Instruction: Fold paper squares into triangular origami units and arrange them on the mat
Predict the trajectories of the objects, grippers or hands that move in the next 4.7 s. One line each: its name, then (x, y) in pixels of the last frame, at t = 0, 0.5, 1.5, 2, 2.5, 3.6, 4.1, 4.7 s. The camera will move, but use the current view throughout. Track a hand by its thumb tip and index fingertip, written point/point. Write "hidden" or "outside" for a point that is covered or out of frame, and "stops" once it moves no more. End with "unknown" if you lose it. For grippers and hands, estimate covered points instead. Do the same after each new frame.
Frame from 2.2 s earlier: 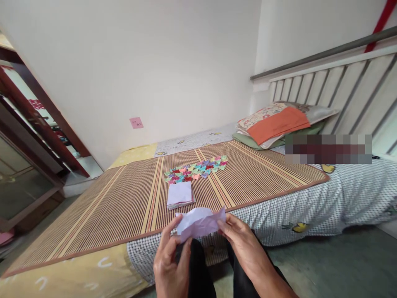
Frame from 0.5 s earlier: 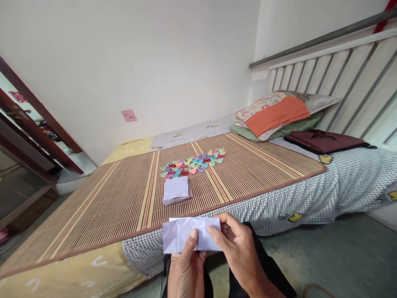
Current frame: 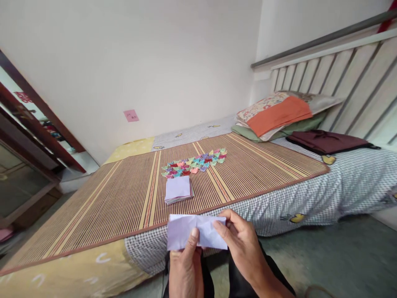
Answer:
lavender origami paper sheet: (197, 230) (204, 225) (194, 231) (186, 227) (189, 230) (190, 232) (189, 235) (189, 235)
left hand: (196, 225)/(194, 219) (193, 229)/(190, 230) (196, 227)/(192, 217) (186, 225)/(182, 215) (197, 232)/(198, 231) (200, 231)/(206, 235) (200, 235)/(203, 248) (200, 236)/(201, 236)
right hand: (214, 221)/(218, 231) (220, 216)/(223, 225) (218, 217)/(222, 227) (222, 225)/(213, 211) (213, 231)/(209, 238) (210, 226)/(217, 240) stops

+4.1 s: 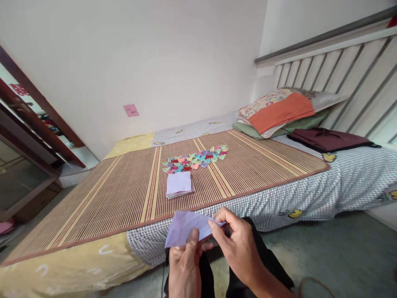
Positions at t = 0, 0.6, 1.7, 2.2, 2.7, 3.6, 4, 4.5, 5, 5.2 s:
lavender origami paper sheet: (192, 228) (192, 228) (189, 225) (197, 222) (197, 222) (205, 215) (195, 233) (195, 228) (193, 228) (189, 226)
left hand: (203, 228)/(205, 240) (203, 229)/(203, 229) (199, 226)/(202, 233) (219, 238)/(215, 237) (215, 235)/(215, 237) (202, 236)/(205, 242) (206, 234)/(204, 237) (207, 233)/(203, 237) (201, 229)/(199, 234) (196, 228)/(194, 235)
right hand: (211, 219)/(219, 233) (211, 220)/(219, 233) (212, 222)/(210, 220) (211, 216)/(214, 230) (211, 217)/(213, 231) (219, 211)/(221, 223) (209, 222)/(212, 234) (202, 233)/(212, 243) (211, 233)/(222, 244) (225, 224)/(232, 237)

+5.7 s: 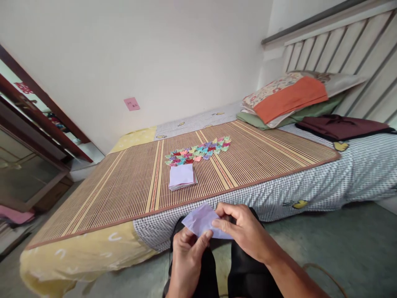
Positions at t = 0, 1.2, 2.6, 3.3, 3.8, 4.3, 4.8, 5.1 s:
lavender origami paper sheet: (203, 222) (214, 232) (207, 221) (209, 225) (210, 228) (208, 230) (205, 228) (204, 229)
left hand: (212, 228)/(212, 240) (207, 220)/(205, 211) (212, 221)/(213, 216) (213, 225)/(214, 222) (213, 227)/(217, 226) (211, 227)/(213, 228) (206, 226)/(207, 218) (205, 225)/(206, 218)
right hand: (212, 220)/(222, 229) (230, 223)/(216, 214) (217, 218)/(223, 230) (218, 220)/(225, 232) (218, 221)/(225, 230) (214, 222)/(216, 211) (210, 221)/(227, 231) (218, 213)/(234, 228)

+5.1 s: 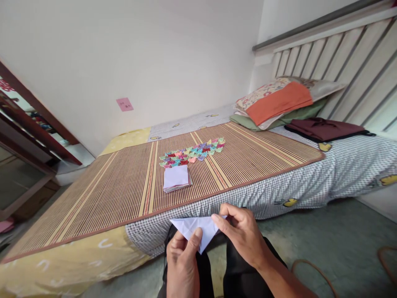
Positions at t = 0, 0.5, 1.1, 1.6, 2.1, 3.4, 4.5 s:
lavender origami paper sheet: (199, 230) (201, 228) (201, 219) (201, 217) (208, 228) (213, 243) (210, 246)
left hand: (200, 226)/(202, 219) (202, 225)/(205, 220) (207, 221)/(205, 216) (203, 216)/(204, 214) (214, 228)/(216, 231) (202, 227)/(200, 246) (193, 228)/(194, 242)
right hand: (213, 214)/(229, 229) (220, 214)/(222, 223) (201, 223)/(211, 235) (204, 233)/(217, 242) (217, 215)/(228, 235) (209, 232)/(217, 240) (207, 232)/(214, 242)

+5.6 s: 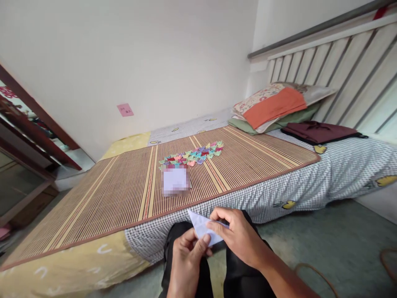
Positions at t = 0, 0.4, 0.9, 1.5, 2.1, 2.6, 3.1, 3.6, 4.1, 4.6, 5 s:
lavender origami paper sheet: (207, 228) (204, 232) (208, 242) (213, 245) (212, 239) (209, 238) (208, 243) (199, 234) (207, 231) (202, 235) (204, 237)
left hand: (213, 235)/(214, 243) (202, 229)/(206, 242) (205, 234)/(211, 241) (205, 235)/(205, 253) (200, 229)/(204, 241) (198, 224)/(214, 247) (204, 227)/(210, 238) (195, 224)/(198, 224) (208, 232)/(209, 229) (198, 229)/(197, 232) (200, 231)/(199, 238)
right hand: (207, 221)/(215, 232) (214, 217)/(215, 229) (207, 227)/(210, 235) (212, 232)/(208, 235) (209, 235)/(217, 238) (211, 227)/(209, 233) (211, 228)/(200, 225) (203, 225)/(210, 232) (211, 213)/(224, 231) (212, 221)/(207, 220) (211, 220)/(212, 228)

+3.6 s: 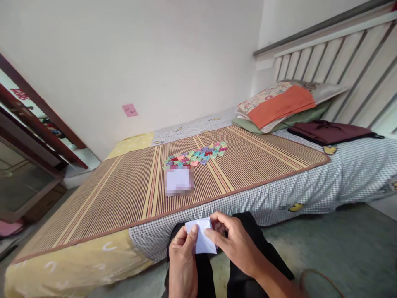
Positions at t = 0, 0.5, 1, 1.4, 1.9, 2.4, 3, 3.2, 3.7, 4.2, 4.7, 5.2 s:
lavender origami paper sheet: (202, 235) (210, 233) (206, 236) (207, 239) (209, 242) (209, 246) (203, 239) (204, 238) (202, 230) (205, 224) stops
left hand: (198, 225)/(201, 225) (211, 234)/(212, 230) (201, 231)/(200, 233) (203, 232)/(202, 239) (207, 240)/(206, 241) (210, 240)/(209, 245) (202, 232)/(204, 226) (206, 236)/(206, 231) (196, 229)/(203, 239) (205, 233)/(203, 224) (200, 227)/(197, 216) (198, 226)/(203, 218)
right hand: (206, 227)/(213, 234) (214, 215)/(227, 233) (215, 222)/(210, 222) (215, 222)/(216, 230) (214, 220)/(219, 231) (211, 223)/(218, 231) (207, 226)/(210, 234) (208, 222)/(211, 234) (209, 214)/(214, 227) (214, 211)/(218, 223) (217, 210)/(220, 222) (215, 213)/(219, 226)

